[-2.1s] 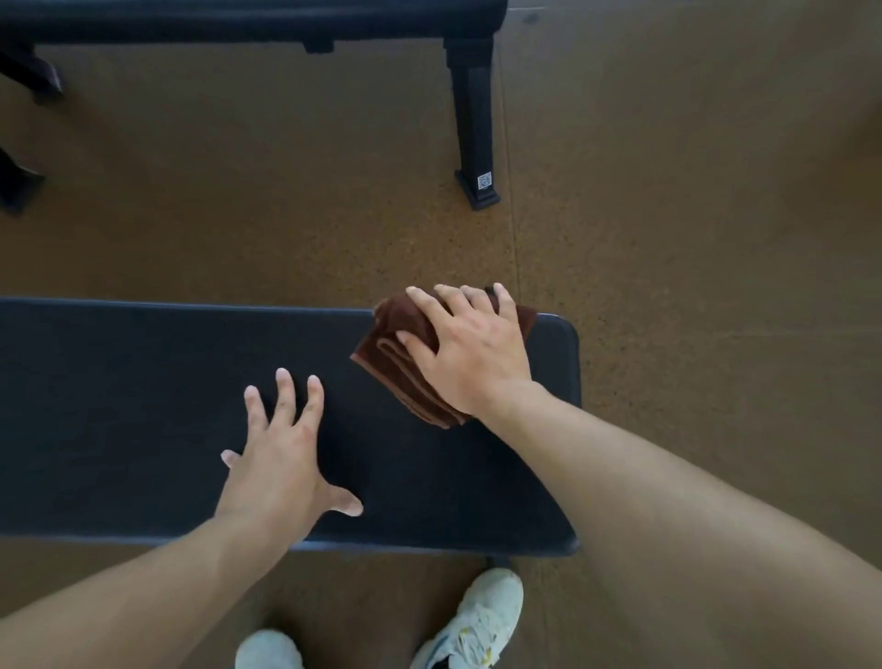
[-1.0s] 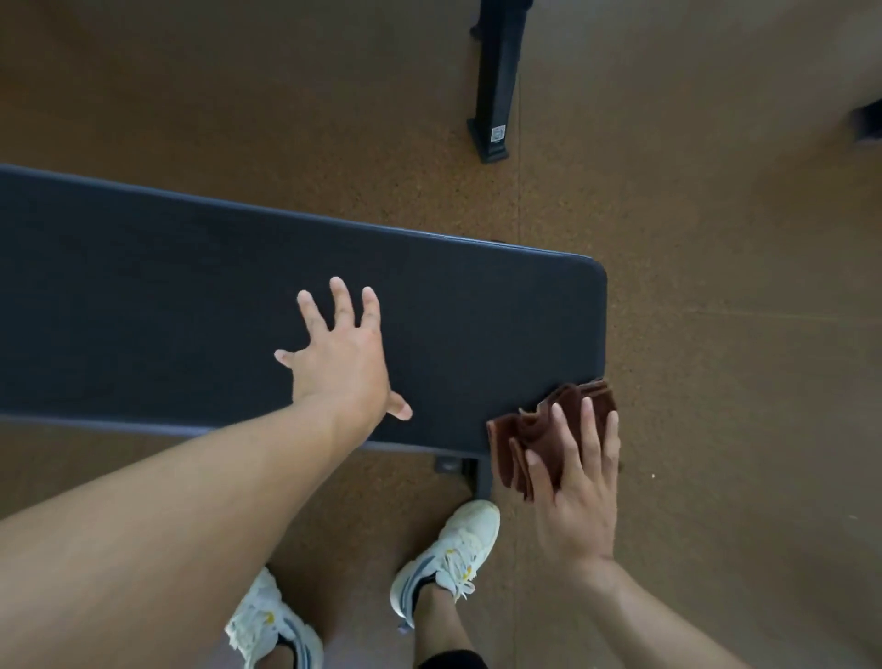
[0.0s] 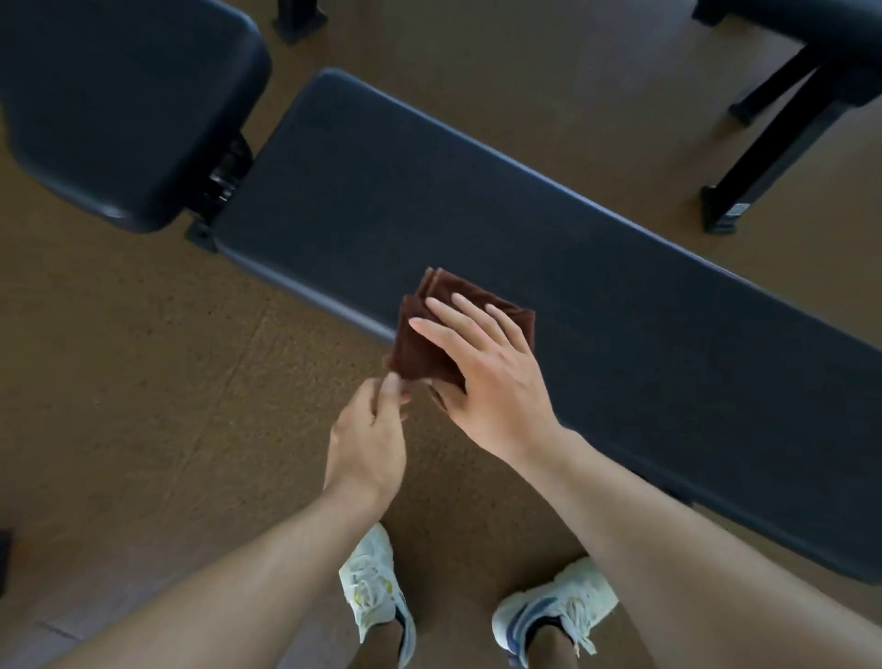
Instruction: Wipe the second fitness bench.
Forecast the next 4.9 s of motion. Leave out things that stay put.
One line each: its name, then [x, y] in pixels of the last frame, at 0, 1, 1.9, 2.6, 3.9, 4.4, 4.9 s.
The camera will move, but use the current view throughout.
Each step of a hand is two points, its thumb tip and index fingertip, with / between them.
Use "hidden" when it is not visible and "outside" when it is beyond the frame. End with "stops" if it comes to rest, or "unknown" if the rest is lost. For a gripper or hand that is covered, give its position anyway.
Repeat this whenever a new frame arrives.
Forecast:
brown cleaning cloth: [462, 331] [814, 500] [815, 474] [821, 420] [825, 491] [532, 325] [803, 396]
left hand: [390, 372]/[410, 384] [835, 460]/[844, 450] [800, 447]/[742, 423] [771, 419]/[756, 393] [772, 446]/[761, 384] [505, 361]/[532, 334] [718, 386]/[750, 321]
right hand: [434, 377]/[423, 316] [838, 490]/[868, 477] [867, 510]/outside [827, 367]/[869, 358] [853, 454]/outside [491, 328]/[508, 280] [812, 357]/[834, 332]

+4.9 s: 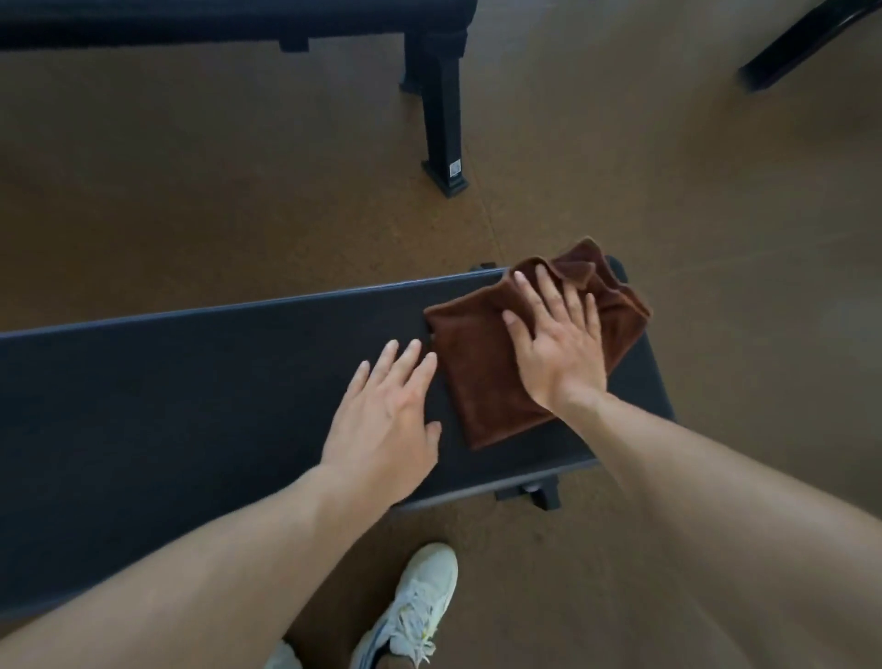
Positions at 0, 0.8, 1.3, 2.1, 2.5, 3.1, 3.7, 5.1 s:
brown cleaning cloth: [531, 342] [518, 414] [134, 422] outside [71, 501] [585, 400] [330, 462] outside
left hand: [443, 404]/[432, 331] [400, 406]/[394, 336] outside outside [24, 464]/[53, 388] [470, 421]/[451, 361] [21, 500]/outside outside
right hand: [511, 312]/[520, 275] [481, 380]/[514, 343] [89, 417]/[101, 365] outside [81, 545]/[69, 474] [564, 388]/[578, 344] [283, 475]/[314, 422] outside

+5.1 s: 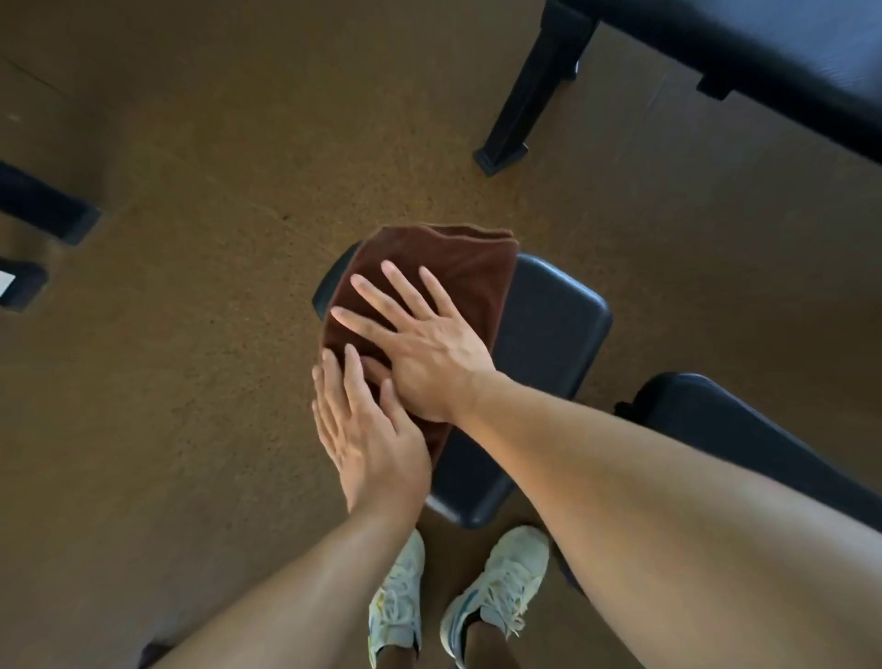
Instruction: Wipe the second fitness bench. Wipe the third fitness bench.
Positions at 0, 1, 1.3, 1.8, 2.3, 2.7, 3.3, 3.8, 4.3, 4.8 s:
brown cleaning cloth: [420, 317] [507, 457] [508, 371] [394, 309] [266, 489] hidden hidden hidden outside outside
left hand: [385, 381]/[344, 344] [473, 519]/[480, 456] [448, 404]/[445, 347] [317, 397]/[310, 319] [109, 469]/[154, 430] unknown
right hand: [362, 355]/[344, 307] [495, 470]/[515, 418] [468, 363]/[477, 317] [329, 357]/[337, 267] [295, 481]/[261, 406] unknown

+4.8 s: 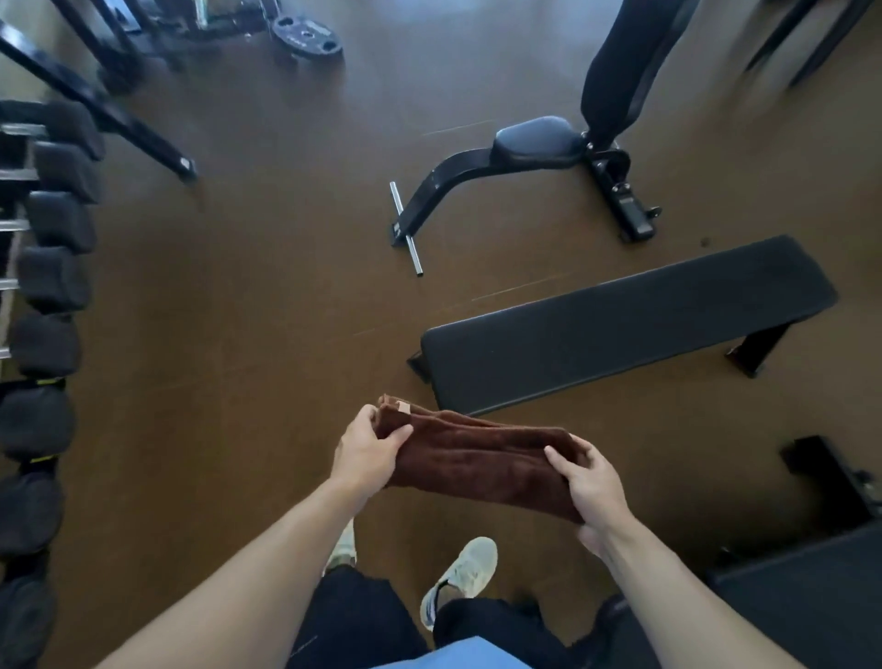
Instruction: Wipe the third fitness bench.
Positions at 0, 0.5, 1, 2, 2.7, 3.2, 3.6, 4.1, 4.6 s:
brown cleaning cloth: [482, 459] [495, 383] [461, 360] [486, 348] [511, 373] [470, 390] [528, 342] [543, 341] [577, 345]
left hand: [410, 420]/[398, 420] [455, 351]/[455, 347] [412, 357]/[410, 350] [433, 326]/[411, 338] [427, 319]/[414, 334] [409, 395]/[395, 399] [481, 405]/[461, 379] [518, 379]/[495, 341] [560, 377]/[523, 324]
right hand: [547, 447]/[556, 436] [540, 387]/[568, 371] [439, 365]/[447, 348] [466, 362]/[467, 341] [493, 386]/[491, 365] [458, 410]/[449, 392] [507, 333]/[515, 318] [521, 333]/[525, 317] [557, 343]/[551, 328]

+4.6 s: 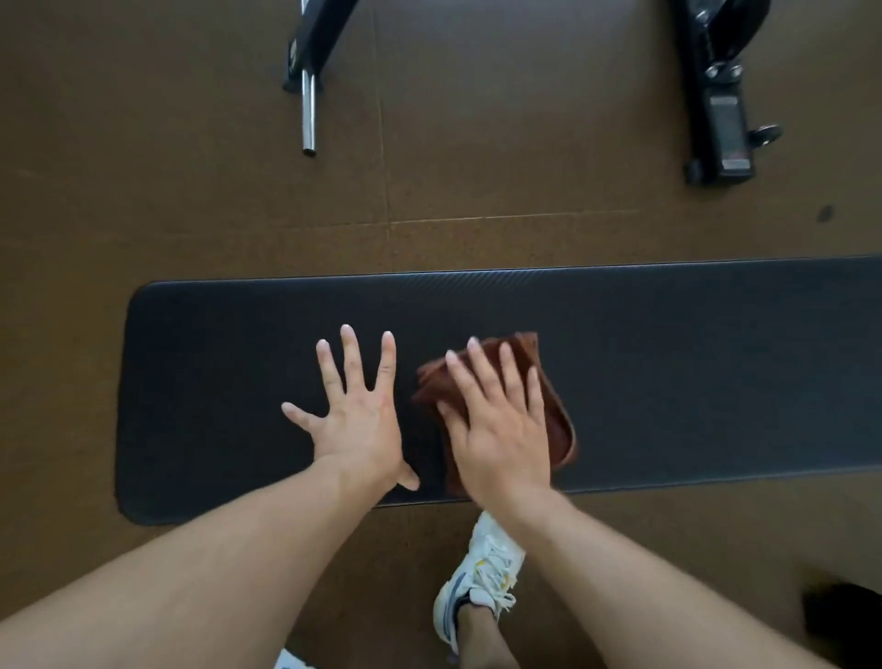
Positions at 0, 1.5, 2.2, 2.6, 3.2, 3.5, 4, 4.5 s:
brown cleaning cloth: [496, 411] [250, 448] [640, 332] [704, 327] [824, 302] [856, 440] [867, 294] outside
left hand: [427, 480]/[380, 327] [157, 538]/[119, 493] [577, 436]/[562, 351] [671, 373]/[676, 298] [785, 422]/[701, 283] [794, 425]/[701, 286] [805, 425]/[706, 283] [809, 430]/[738, 279]
right hand: [448, 397]/[453, 350] [200, 517]/[170, 472] [600, 330]/[603, 280] [682, 309]/[673, 268] [818, 272]/[813, 240] [844, 432]/[840, 383] [859, 264]/[865, 233] outside

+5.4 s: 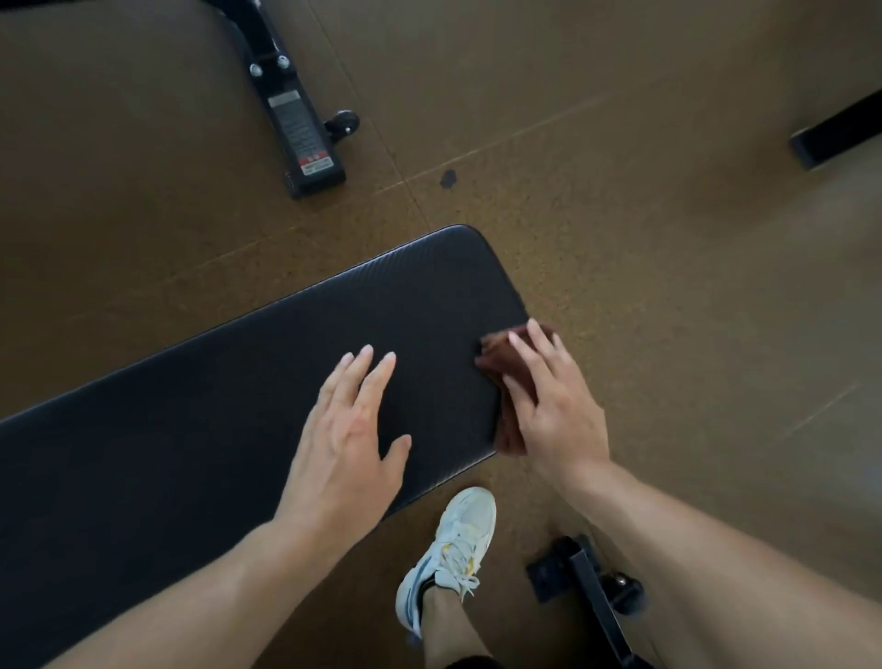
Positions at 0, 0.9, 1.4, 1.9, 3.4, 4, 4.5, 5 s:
brown cleaning cloth: [524, 386] [502, 432] [454, 345] [465, 406] [501, 333] [397, 428] [339, 426] [273, 424]
left hand: [408, 429]/[386, 343] [356, 347]/[388, 365] [356, 441]/[274, 313] [355, 490]/[266, 335] [345, 482]/[279, 370] [314, 491]/[268, 386] unknown
right hand: [509, 375]/[513, 335] [614, 370]/[601, 392] [474, 278]/[544, 268] [439, 431]/[430, 382] [481, 311]/[493, 269] [364, 477]/[356, 418] unknown

